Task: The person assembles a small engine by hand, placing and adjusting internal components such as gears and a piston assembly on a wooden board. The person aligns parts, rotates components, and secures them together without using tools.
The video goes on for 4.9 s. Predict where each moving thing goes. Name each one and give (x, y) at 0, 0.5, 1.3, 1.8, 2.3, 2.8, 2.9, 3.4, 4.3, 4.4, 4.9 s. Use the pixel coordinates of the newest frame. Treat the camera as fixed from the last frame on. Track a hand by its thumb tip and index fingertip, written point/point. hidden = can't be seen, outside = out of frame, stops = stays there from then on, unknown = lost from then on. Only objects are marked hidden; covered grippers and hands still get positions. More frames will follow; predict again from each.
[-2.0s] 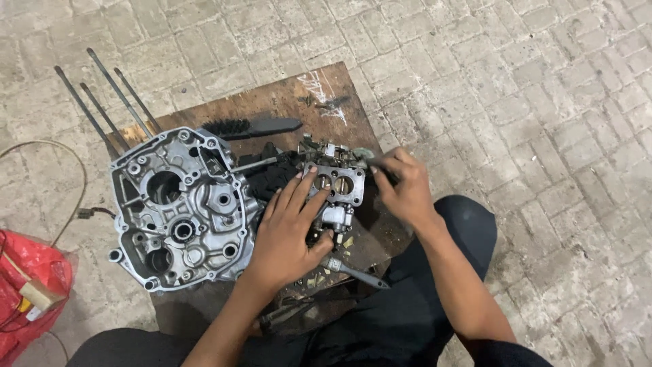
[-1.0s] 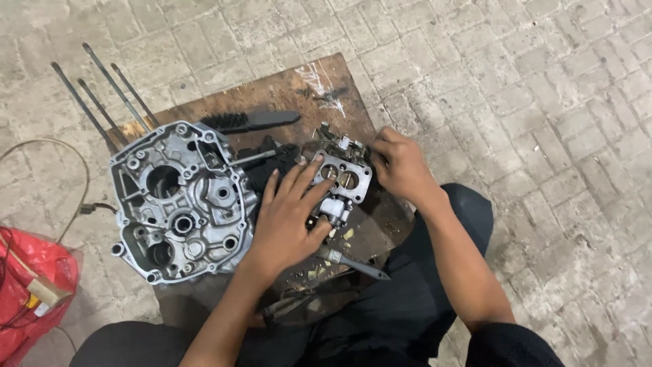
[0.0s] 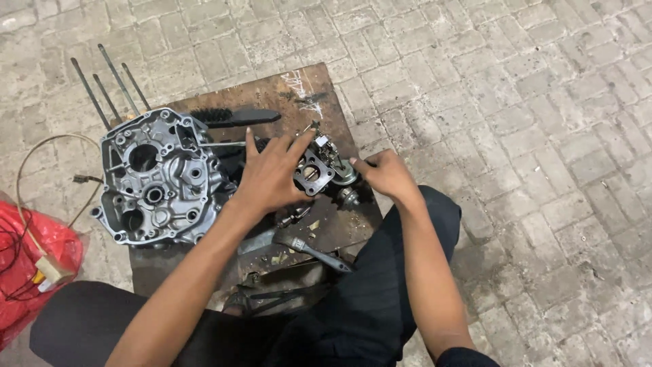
metal carburetor: (312, 175) (313, 162) (309, 143) (306, 146) (305, 147) (301, 143) stops
folded grey sandpaper: (364, 165) (361, 177) (363, 162) (353, 164) (347, 169) (327, 176) (324, 179) (323, 172) (321, 179) (318, 181) (316, 193)
left hand: (311, 201)/(311, 131) (299, 183)/(337, 125) (307, 195)/(319, 144) (312, 196)/(315, 147) (312, 201)/(313, 148) (309, 200)/(311, 145) stops
right hand: (357, 158)/(370, 184) (357, 174)/(360, 191) (363, 162)/(363, 180) (347, 168)/(348, 173) (343, 175)/(349, 183) (324, 170)/(325, 186) (319, 179)/(318, 181) (323, 176)/(319, 177) (321, 178)/(317, 178) (318, 184)/(313, 183) (316, 195)/(309, 195)

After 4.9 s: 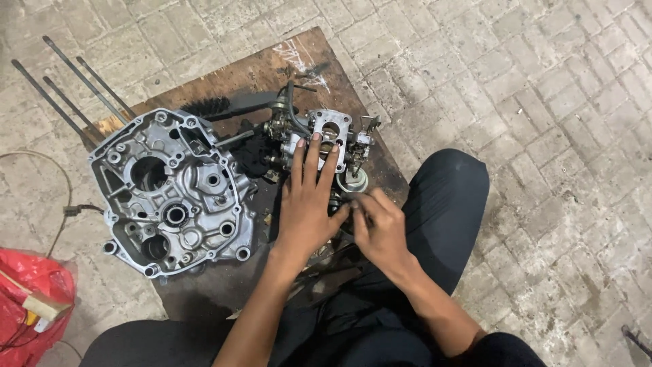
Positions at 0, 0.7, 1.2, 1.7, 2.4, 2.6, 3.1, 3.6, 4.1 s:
folded grey sandpaper: (357, 199) (369, 169) (372, 171) (381, 194) (378, 184) (373, 193) (368, 189) (369, 190) (375, 184)
right hand: (357, 201)/(349, 202) (367, 171)/(359, 170) (366, 167)/(360, 176) (375, 193)/(374, 206) (373, 176)/(367, 181) (365, 184)/(365, 193) (358, 188)/(361, 187) (357, 191)/(359, 187) (360, 184)/(364, 182)

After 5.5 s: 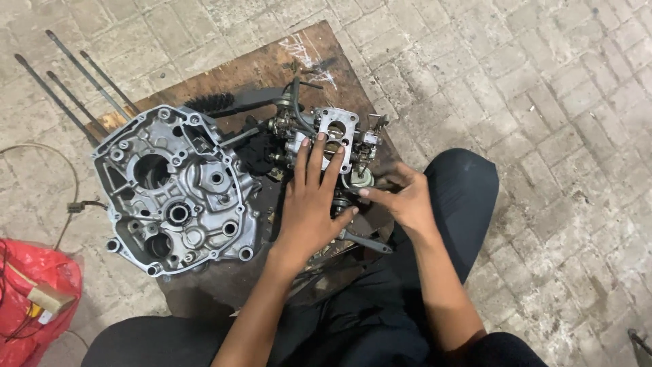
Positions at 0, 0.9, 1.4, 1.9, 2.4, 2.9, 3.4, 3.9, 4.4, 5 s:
folded grey sandpaper: (379, 185) (371, 185) (371, 184) (384, 196) (361, 221) (362, 216) (364, 217) (363, 219) (362, 212) (351, 232)
left hand: (352, 209)/(342, 148) (354, 213)/(342, 149) (352, 213)/(342, 148) (356, 215)/(347, 149) (353, 233)/(360, 226) (345, 214)/(353, 217) (345, 217)/(354, 218) (347, 220)/(354, 218) (354, 219)/(356, 215) (353, 224)/(353, 218)
right hand: (359, 192)/(374, 178) (359, 188)/(371, 174) (359, 194)/(371, 177) (368, 199)/(375, 198) (363, 226)/(367, 218) (362, 224)/(365, 219) (367, 216)/(369, 230) (367, 222)/(366, 230) (359, 211)/(367, 202) (348, 245)/(354, 235)

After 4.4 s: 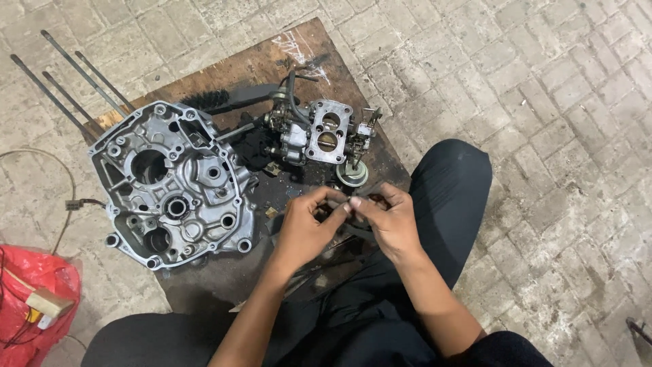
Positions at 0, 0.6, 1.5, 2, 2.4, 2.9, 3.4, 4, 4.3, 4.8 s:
folded grey sandpaper: (354, 201) (344, 221) (347, 223) (359, 224) (349, 225) (351, 231) (352, 229) (346, 225) stops
left hand: (346, 206)/(348, 203) (345, 211)/(345, 206) (336, 233)/(338, 226) (339, 220)/(338, 230) (349, 236)/(349, 224) (347, 235)/(360, 223) (344, 224)/(361, 208) (334, 227)/(349, 203) (335, 227)/(345, 200) (338, 229)/(339, 211)
right hand: (351, 201)/(359, 193) (341, 234)/(348, 225) (353, 232)/(353, 229) (351, 230)/(354, 227) (352, 236)/(360, 240) (353, 236)/(359, 249) (354, 233)/(359, 241) (350, 221)/(361, 236) (350, 225)/(353, 231) (347, 232)/(351, 231)

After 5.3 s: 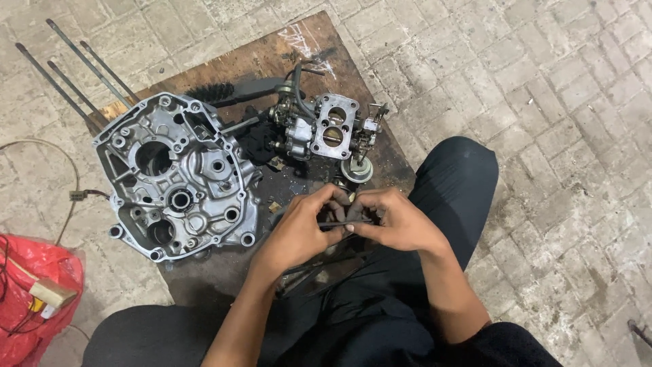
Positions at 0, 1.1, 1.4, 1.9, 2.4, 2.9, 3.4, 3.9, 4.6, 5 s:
metal carburetor: (329, 131) (329, 131) (329, 131) (329, 131) (329, 131) (329, 131) (329, 131) (327, 124) (325, 120) (324, 116)
folded grey sandpaper: (344, 221) (348, 222) (356, 219) (359, 216) (347, 201) (344, 189) (347, 190) (350, 188) (373, 183) (384, 176)
left hand: (347, 229)/(347, 207) (342, 231)/(344, 214) (341, 232)/(346, 214) (332, 222)/(348, 205) (326, 207)/(328, 188) (326, 194)/(327, 187) (327, 192)/(328, 187) (328, 194)/(326, 172) (344, 187)/(331, 163) (332, 173)/(325, 148)
right hand: (349, 225)/(355, 226) (347, 226)/(356, 232) (354, 223)/(360, 227) (354, 220)/(360, 227) (355, 205)/(358, 206) (346, 193)/(351, 204) (349, 194)/(346, 195) (353, 190)/(351, 194) (376, 187)/(377, 199) (387, 179)/(383, 183)

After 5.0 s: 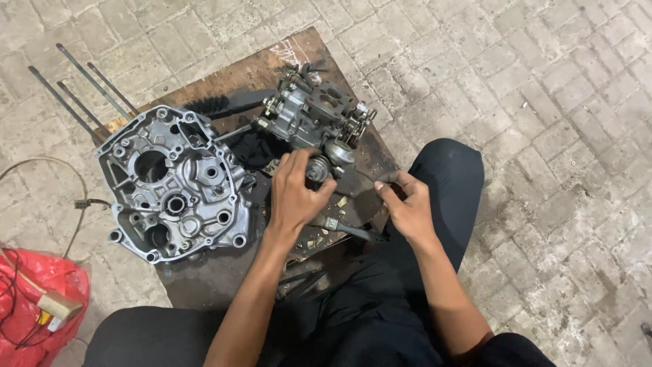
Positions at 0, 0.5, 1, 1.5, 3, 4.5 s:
metal carburetor: (314, 124) (311, 127) (307, 128) (312, 118) (287, 124) (291, 124)
folded grey sandpaper: (378, 180) (372, 177) (379, 147) (355, 134) (334, 151) (325, 144)
left hand: (328, 179)/(320, 156) (323, 175)/(317, 153) (322, 171)/(317, 147) (335, 164)/(335, 130) (303, 174)/(291, 136) (299, 172)/(290, 139)
right hand: (381, 183)/(378, 187) (370, 182)/(367, 188) (375, 147)/(372, 148) (360, 148)/(362, 140) (318, 155)/(323, 155) (312, 153)/(316, 150)

